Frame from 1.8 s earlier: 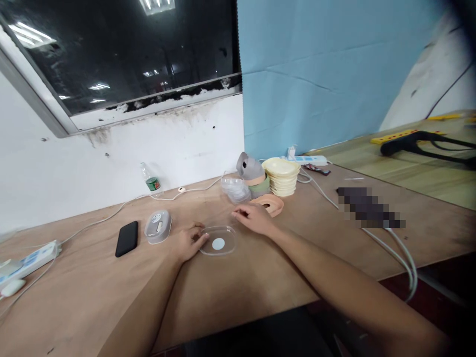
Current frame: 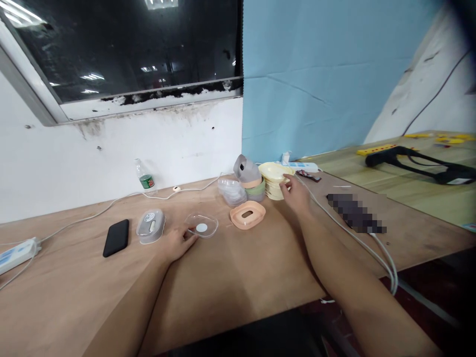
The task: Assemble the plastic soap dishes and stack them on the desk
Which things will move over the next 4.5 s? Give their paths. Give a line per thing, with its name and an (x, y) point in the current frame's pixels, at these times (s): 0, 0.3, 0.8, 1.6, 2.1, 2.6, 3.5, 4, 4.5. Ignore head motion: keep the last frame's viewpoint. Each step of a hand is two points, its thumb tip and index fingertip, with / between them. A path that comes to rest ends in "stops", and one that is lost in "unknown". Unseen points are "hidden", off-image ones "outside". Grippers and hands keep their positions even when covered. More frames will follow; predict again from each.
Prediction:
clear plastic lid with white round sticker: (202, 225) (202, 225) (205, 211) (205, 211) (205, 211) (205, 211) (205, 211) (205, 211) (201, 214)
peach slotted soap dish insert: (248, 214) (248, 214) (248, 214) (244, 215) (245, 219) (222, 219) (214, 237) stops
cream soap dish base: (276, 171) (288, 159) (219, 219) (219, 241) (219, 242) (213, 245) (211, 252) stops
left hand: (196, 235)/(196, 229) (197, 234)/(196, 229) (196, 233)/(191, 216) (199, 232)/(199, 221) (212, 252)/(211, 230) (198, 233)/(201, 218) (199, 238)/(198, 230) (200, 243)/(202, 225) (192, 227)/(191, 223)
right hand: (282, 184)/(283, 176) (287, 177)/(294, 174) (236, 213)/(238, 220) (247, 196)/(245, 198) (255, 207)/(257, 212) (240, 202)/(236, 196) (227, 250)/(220, 239) (227, 250)/(220, 240) (226, 246)/(216, 226)

